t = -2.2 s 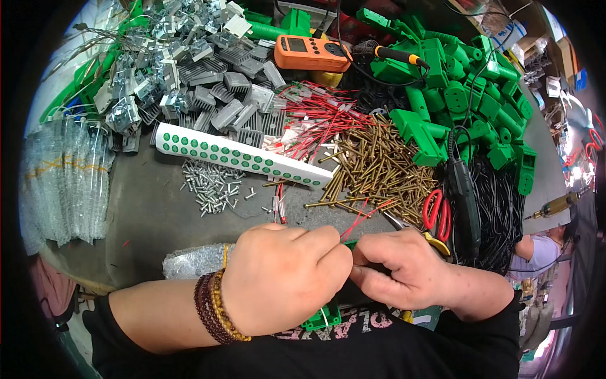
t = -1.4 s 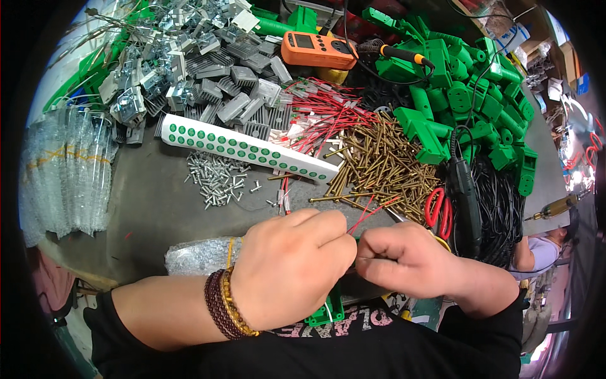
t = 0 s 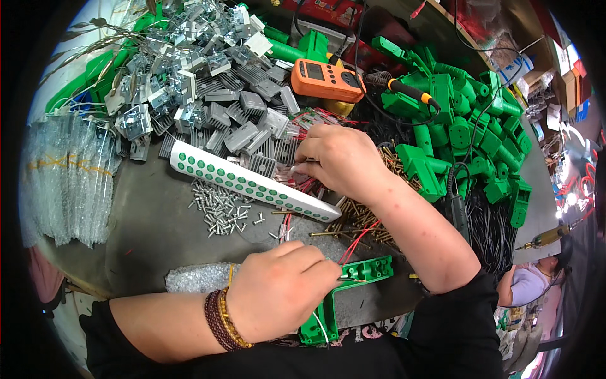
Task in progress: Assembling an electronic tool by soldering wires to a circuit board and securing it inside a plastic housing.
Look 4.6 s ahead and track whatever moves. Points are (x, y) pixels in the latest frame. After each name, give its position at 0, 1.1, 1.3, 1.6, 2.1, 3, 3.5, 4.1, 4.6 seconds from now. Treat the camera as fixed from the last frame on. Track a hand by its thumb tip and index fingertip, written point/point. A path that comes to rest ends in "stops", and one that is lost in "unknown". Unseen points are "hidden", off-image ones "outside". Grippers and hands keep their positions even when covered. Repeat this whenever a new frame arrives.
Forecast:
small white insulating sleeve: hidden (373, 275) (347, 280) (342, 279) (316, 244) (330, 269) stops
left hand: (327, 288)/(329, 278) (329, 282)/(330, 273) (327, 285)/(331, 274) (333, 287)/(338, 260) (313, 258)/(301, 253) (329, 316)/(331, 308) (321, 308)/(326, 301) (316, 312)/(320, 305) (307, 298)/(310, 297)
right hand: (302, 168)/(306, 159) (380, 282)/(379, 275) (357, 284)/(354, 279) (353, 285)/(357, 276) (364, 258)/(358, 249) (349, 310)/(351, 301) (343, 309)/(348, 302) (336, 314)/(347, 305) (335, 303)/(343, 301)

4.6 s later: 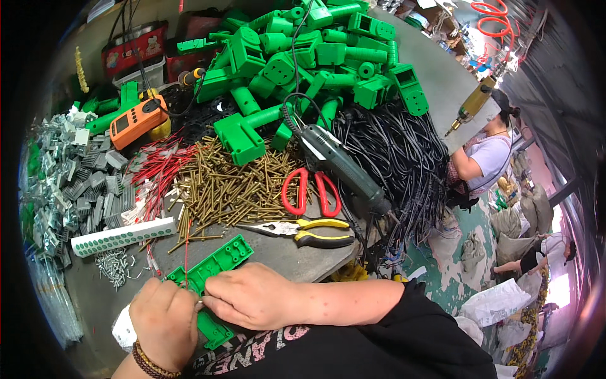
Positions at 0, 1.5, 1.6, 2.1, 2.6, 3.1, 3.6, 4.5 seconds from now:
green tool housing with wires and bubble-wrapped plate: (194, 280) (190, 288) stops
black power cord with plug: hidden (390, 93) (426, 70) (268, 148) (307, 185) (313, 186) (310, 185) (297, 190)
left hand: (198, 306)/(191, 305) (237, 345)/(225, 335) (237, 345)/(227, 337) (371, 277)/(334, 190) (261, 347)/(259, 341) (169, 220)/(167, 211) (180, 203)/(176, 195) (219, 344)/(208, 333)
right hand: (208, 303)/(223, 297) (380, 106)/(387, 107) (411, 83)/(429, 77) (168, 50)/(172, 24) (285, 324)/(268, 308) (260, 322)/(259, 319) (263, 308)/(253, 304) (257, 326)/(246, 314)

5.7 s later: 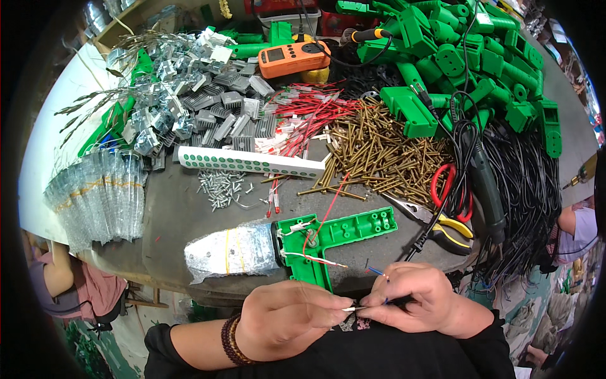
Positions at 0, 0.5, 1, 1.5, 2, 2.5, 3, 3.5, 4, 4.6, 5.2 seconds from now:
black power cord with plug: (454, 180) (457, 178) (452, 173) (452, 166) (449, 164) (448, 163) (450, 163) (446, 162) (449, 160) (456, 161) (454, 159)
small white insulating sleeve: (348, 309) (346, 311) hidden hidden hidden hidden hidden hidden hidden (362, 277) (362, 277)
left hand: (335, 319)/(338, 314) (329, 313)/(327, 300) (319, 311)/(310, 305) (325, 267)/(328, 253) (322, 266)/(328, 252) (314, 269)/(326, 250) (325, 278)/(327, 265) (327, 278)/(328, 268) (317, 280)/(328, 263) (331, 236)/(324, 209) (341, 237)/(349, 226)
right hand: (362, 315)/(355, 291) (355, 319)/(346, 291) (358, 313)/(355, 307) (356, 274)/(356, 271) (344, 255)/(343, 252) (341, 258)/(346, 254) (349, 278)/(349, 271) (349, 271)/(345, 261) (353, 285)/(348, 266) (375, 274)/(359, 260) (357, 242)/(358, 227)

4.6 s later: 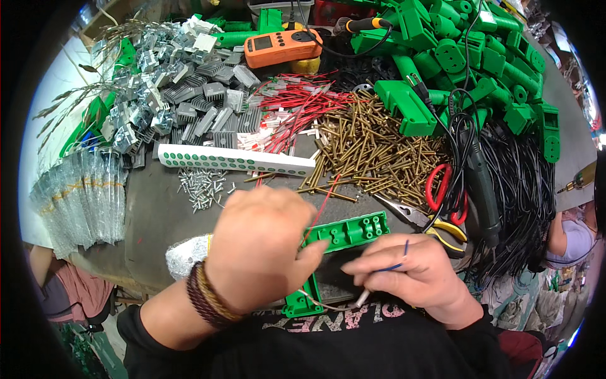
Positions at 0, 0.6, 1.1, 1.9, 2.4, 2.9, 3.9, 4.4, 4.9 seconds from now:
black power cord with plug: (456, 166) (455, 163) (452, 160) (452, 161) (442, 155) (447, 155) (442, 150) (446, 141) (447, 131)
left hand: (317, 243)/(309, 215) (328, 246)/(336, 234) (327, 243)/(330, 240) (337, 261)/(336, 255) (336, 260)/(332, 258) (336, 264)/(334, 260) (336, 270)/(339, 263) (335, 267)/(340, 261) (339, 268)/(350, 266)
right hand: (365, 285)/(348, 272) (346, 250)/(346, 235) (351, 237)/(357, 220) (341, 260)/(362, 247) (384, 240)/(403, 253) (355, 273)/(370, 244) (368, 262)/(368, 251) (345, 264)/(373, 247) (277, 140)/(280, 131)

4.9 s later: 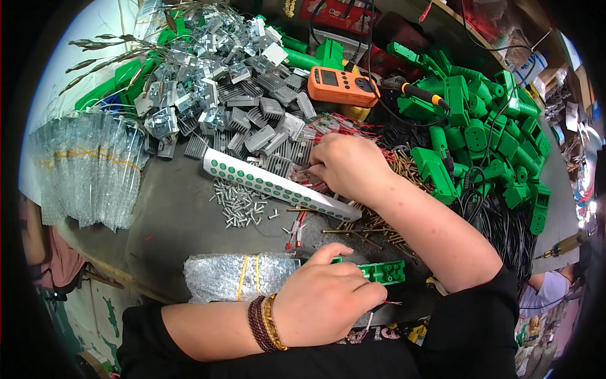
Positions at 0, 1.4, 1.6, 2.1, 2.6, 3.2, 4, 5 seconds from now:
black power cord with plug: (469, 208) (463, 221) stops
left hand: (363, 301)/(376, 300) (372, 300)/(374, 293) (370, 303)/(371, 298) (364, 297)/(363, 294) (366, 298)/(359, 294) (369, 299)/(361, 294) (354, 299)/(384, 248) (367, 300)/(363, 294)
right hand: (317, 175)/(320, 167) (385, 297)/(395, 291) (384, 296)/(395, 291) (381, 293)/(391, 290) (378, 295)/(388, 290) (392, 299)/(394, 289) (372, 300)/(371, 291) (391, 295)/(396, 289)

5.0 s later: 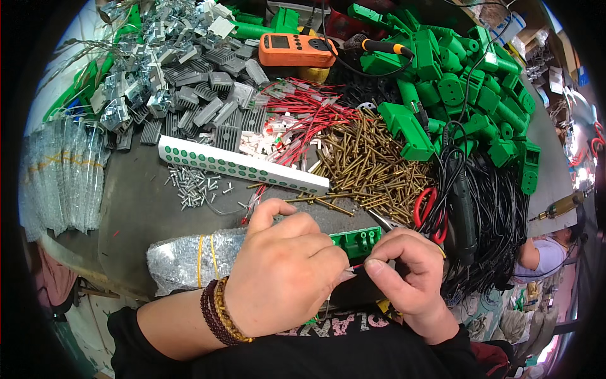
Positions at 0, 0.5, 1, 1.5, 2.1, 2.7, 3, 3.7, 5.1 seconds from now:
green tool housing with wires and bubble-wrapped plate: (350, 244) (281, 260) (235, 262) stops
black and yellow soldering iron: (381, 46) (381, 46) (381, 46) (381, 46) (442, 48) (384, 200) (387, 204) (384, 207) (391, 205)
thin silver solder wire: hidden hidden (149, 133) (148, 127) (116, 215) (147, 213) (146, 216) (145, 218) (148, 221)
left hand: (340, 277)/(334, 269) (253, 298)/(246, 217) (217, 209)/(211, 195) (231, 207)/(216, 200) (222, 332)/(213, 330) (244, 311)/(239, 309) (244, 311)/(239, 311) (253, 314)/(244, 311) (249, 306)/(243, 301)
right hand: (368, 269)/(373, 262) (389, 267)/(391, 257) (380, 259)/(385, 242) (461, 84)/(463, 59) (482, 57)/(476, 32) (433, 142)/(397, 128) (438, 146)/(401, 132) (439, 149)/(400, 130) (445, 150)/(407, 132)

